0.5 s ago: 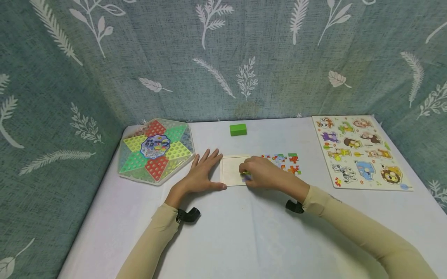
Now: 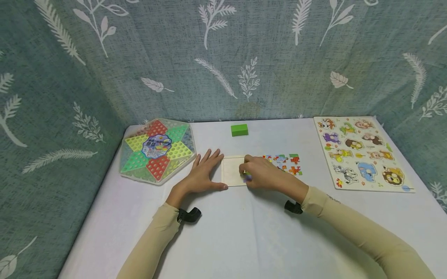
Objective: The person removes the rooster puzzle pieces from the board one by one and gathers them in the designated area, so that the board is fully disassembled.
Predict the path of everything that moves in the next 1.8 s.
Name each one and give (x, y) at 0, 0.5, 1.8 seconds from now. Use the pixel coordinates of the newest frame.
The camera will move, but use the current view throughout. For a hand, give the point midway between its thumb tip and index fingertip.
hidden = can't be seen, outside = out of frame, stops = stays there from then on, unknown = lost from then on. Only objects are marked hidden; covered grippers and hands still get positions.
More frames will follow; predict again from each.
colorful rooster puzzle piece: (247, 176) (248, 175) (298, 174)
right hand: (239, 178) (240, 176) (287, 175)

